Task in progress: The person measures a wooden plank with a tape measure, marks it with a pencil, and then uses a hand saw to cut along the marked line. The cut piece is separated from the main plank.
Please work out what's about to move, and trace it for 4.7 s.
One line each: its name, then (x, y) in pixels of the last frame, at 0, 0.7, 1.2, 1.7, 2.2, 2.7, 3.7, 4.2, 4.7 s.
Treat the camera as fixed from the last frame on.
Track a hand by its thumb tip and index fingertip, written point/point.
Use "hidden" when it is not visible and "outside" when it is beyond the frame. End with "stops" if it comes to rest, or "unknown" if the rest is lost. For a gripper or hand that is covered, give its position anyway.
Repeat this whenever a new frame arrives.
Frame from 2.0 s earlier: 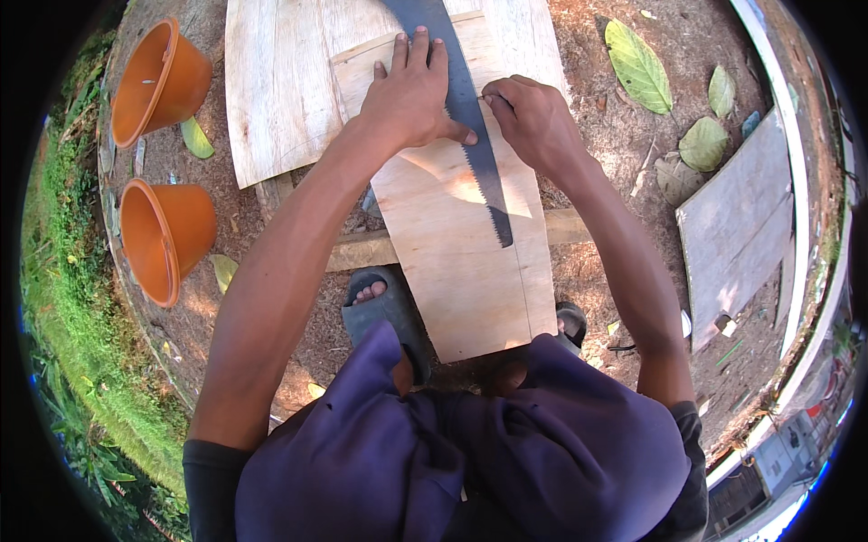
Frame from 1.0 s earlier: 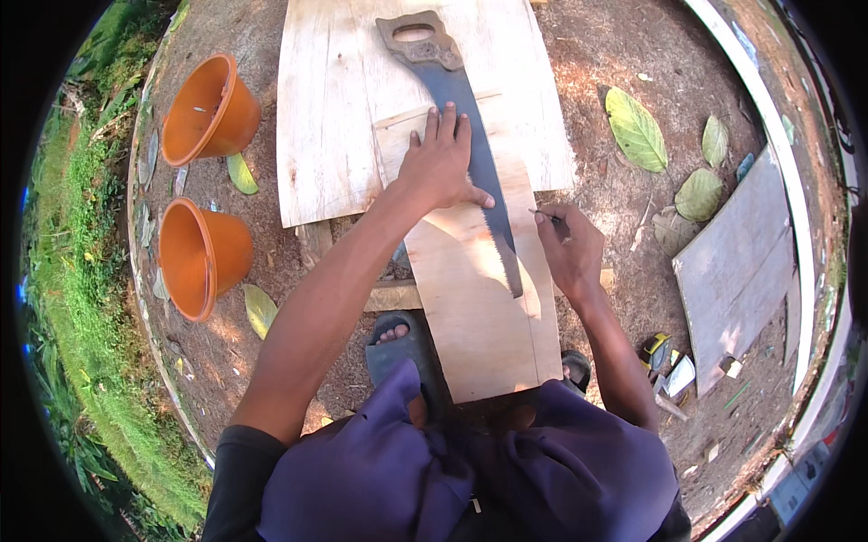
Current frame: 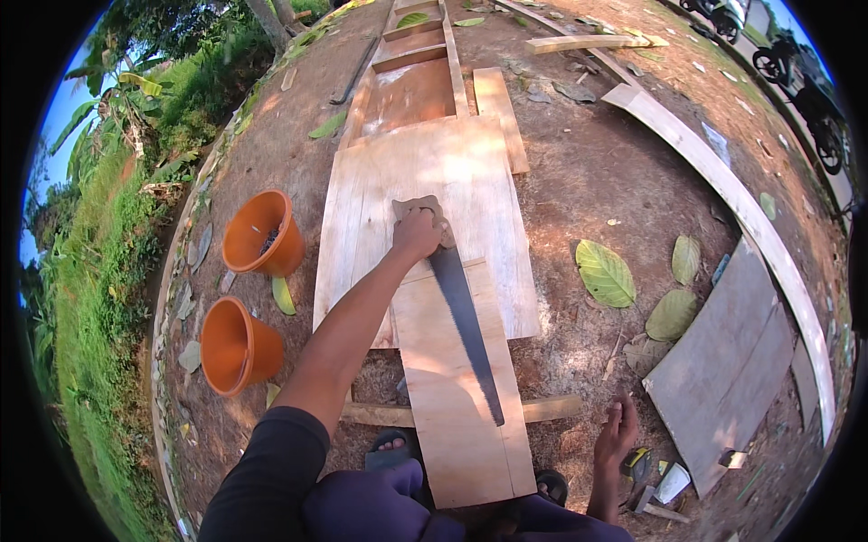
hand saw with wooden handle: (456, 291) (455, 287) (458, 284) (456, 284) (459, 286) (465, 292) (473, 359) (461, 493) (419, 335)
short pencil: hidden (498, 388) (336, 318) (342, 331) (250, 329) (223, 353) hidden hidden hidden
left hand: (444, 225)/(430, 221) (494, 385)/(496, 391) (335, 331)/(341, 318) (342, 345)/(352, 325) (248, 327)/(248, 323) (225, 347)/(222, 346) (408, 354)/(404, 310) (446, 487)/(437, 484) (398, 282)/(413, 286)
right hand: (619, 406)/(619, 397) (501, 401)/(521, 381) (506, 413)/(519, 388) (506, 412)/(519, 392) (511, 407)/(523, 381) (516, 402)/(528, 386) (565, 434)/(578, 444) (552, 487)/(563, 484) (477, 487)/(484, 452)

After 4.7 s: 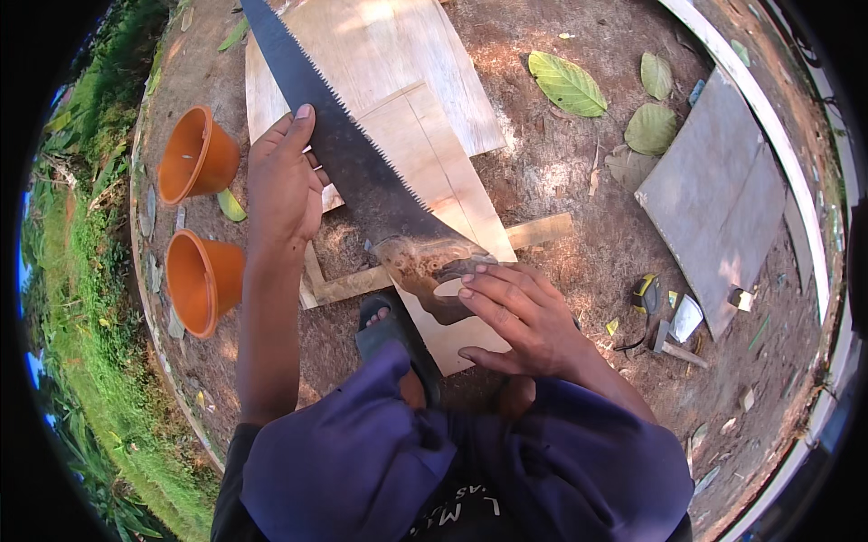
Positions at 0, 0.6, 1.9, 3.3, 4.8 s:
hand saw with wooden handle: (359, 169) (417, 160) (678, 203) (618, 214) (604, 240)
narrow plywood plank with pencil lines: (431, 217) (431, 217) (451, 225) (456, 242) (462, 243)
left hand: (314, 108)/(336, 111) (357, 99)/(373, 100) (425, 168)/(424, 168) (480, 258)/(476, 175) (540, 162)/(531, 161)
right hand: (475, 338)/(469, 288) (503, 275)/(506, 241) (661, 288)/(663, 269) (620, 297)/(622, 274) (601, 331)/(614, 306)

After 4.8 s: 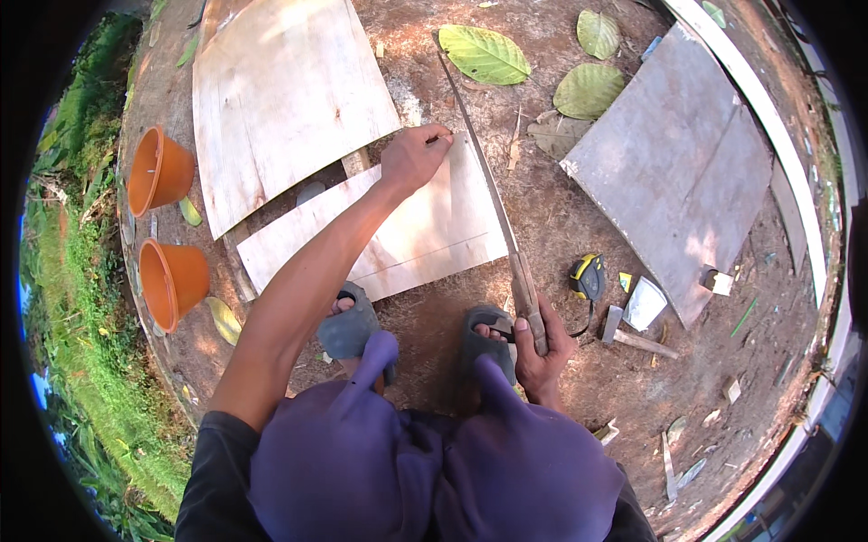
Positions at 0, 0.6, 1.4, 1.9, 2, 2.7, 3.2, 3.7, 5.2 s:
right hand: (521, 320)/(538, 291) (520, 326)/(534, 300) (520, 325)/(536, 297) (524, 319)/(538, 292) (524, 317)/(538, 290) (526, 341)/(542, 312) (526, 339)/(542, 309) (523, 335)/(539, 304) (525, 331)/(541, 300)

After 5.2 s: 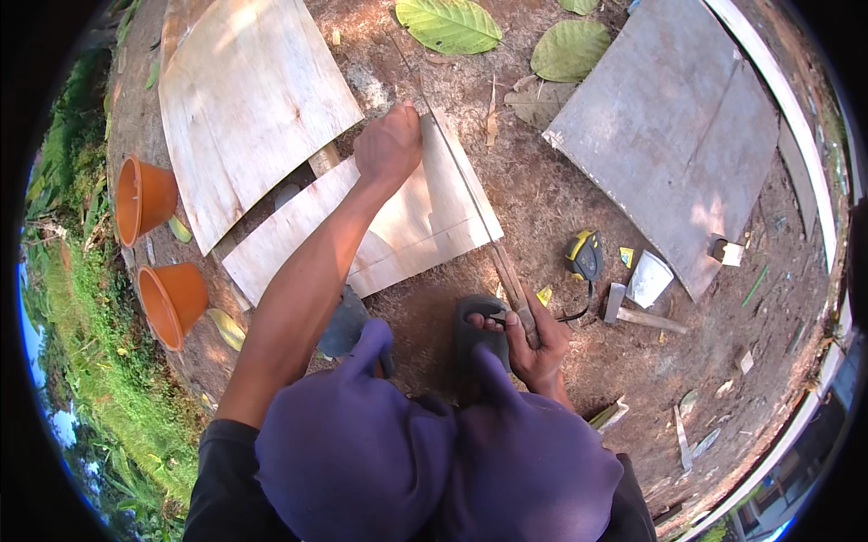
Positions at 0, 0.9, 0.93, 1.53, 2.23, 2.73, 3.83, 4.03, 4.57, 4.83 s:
hand saw with wooden handle: (471, 194) (481, 235) (489, 218) (482, 206) (463, 185) (479, 211) stops
right hand: (516, 321)/(530, 288) (522, 347)/(539, 314) (523, 346)/(541, 312) (517, 328)/(534, 295) (509, 313)/(523, 279) (522, 335)/(536, 302) (527, 339)/(542, 300) (527, 343)/(543, 305) (526, 331)/(541, 297) (522, 333)/(538, 301)

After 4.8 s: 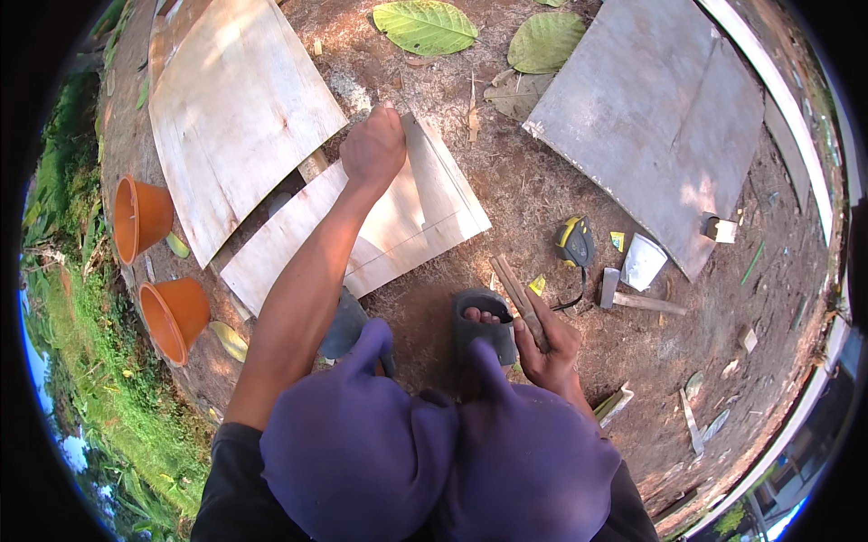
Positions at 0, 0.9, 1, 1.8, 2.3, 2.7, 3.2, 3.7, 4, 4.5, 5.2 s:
hand saw with wooden handle: (464, 202) (468, 213) (490, 245) (501, 262) (494, 244) (486, 236) (461, 198) (469, 190) (462, 174) (465, 185) (460, 168)
narrow plywood plank with pencil lines: (362, 218) (362, 218) (362, 218) (362, 218) (362, 218) (362, 218) (362, 218) (362, 218) (362, 218) (362, 218) (314, 203)
left hand: (392, 106)/(387, 127) (389, 105)/(383, 126) (384, 106)/(379, 129) (386, 108)/(381, 127) (388, 109)/(382, 126) (386, 108)/(381, 127) (387, 106)/(382, 123) (315, 161)/(300, 110) (278, 191)/(275, 129) (276, 182)/(277, 129) (267, 164)/(256, 196)
right hand: (516, 322)/(529, 288) (525, 336)/(537, 301) (539, 365)/(553, 331) (546, 377)/(560, 347) (541, 364)/(556, 331) (538, 360)/(550, 329) (521, 326)/(534, 290) (528, 310)/(535, 280) (533, 303)/(542, 278) (533, 310)/(544, 283) (536, 298)/(545, 269)

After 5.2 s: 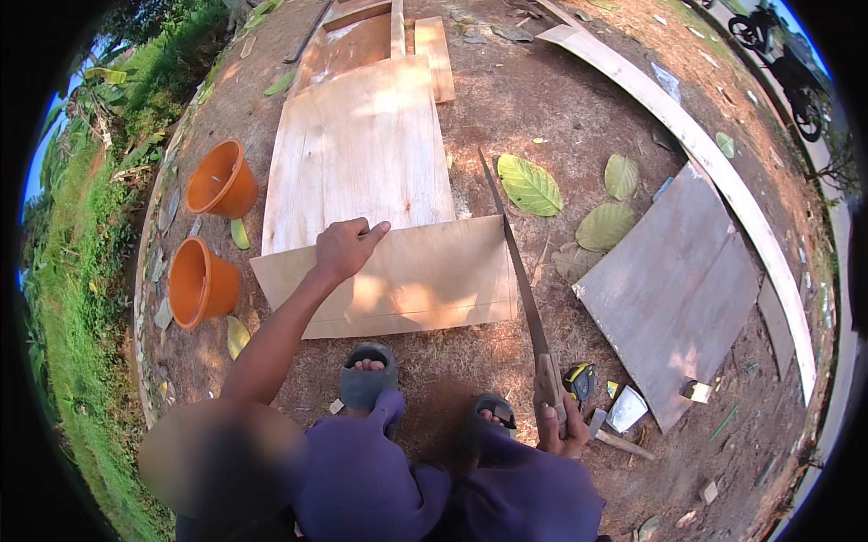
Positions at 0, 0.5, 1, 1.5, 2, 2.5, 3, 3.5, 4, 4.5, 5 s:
hand saw with wooden handle: (529, 301) (473, 219) (473, 220) (471, 213) (469, 206) (477, 226) (474, 229) (474, 243) (469, 228) (468, 232) (474, 260)
narrow plywood plank with pencil lines: (393, 278) (371, 222) (369, 223) (374, 228) stops
left hand: (389, 227)/(362, 244) (399, 215)/(391, 175) (443, 228)/(427, 188) (442, 222)/(421, 187) (441, 217)/(424, 184) (439, 208)/(425, 181) (441, 217)/(427, 185) (447, 215)/(430, 182) (445, 211)/(428, 180) (437, 206)/(425, 179) unknown
right hand: (550, 407)/(562, 389) (483, 303)/(495, 282) (482, 293)/(495, 274) (481, 298)/(497, 282) (469, 286)/(486, 273) (486, 301)/(500, 285) (475, 308)/(494, 290) (477, 326)/(492, 305) (475, 315)/(490, 293) (477, 316)/(489, 298) (484, 346)/(499, 325)

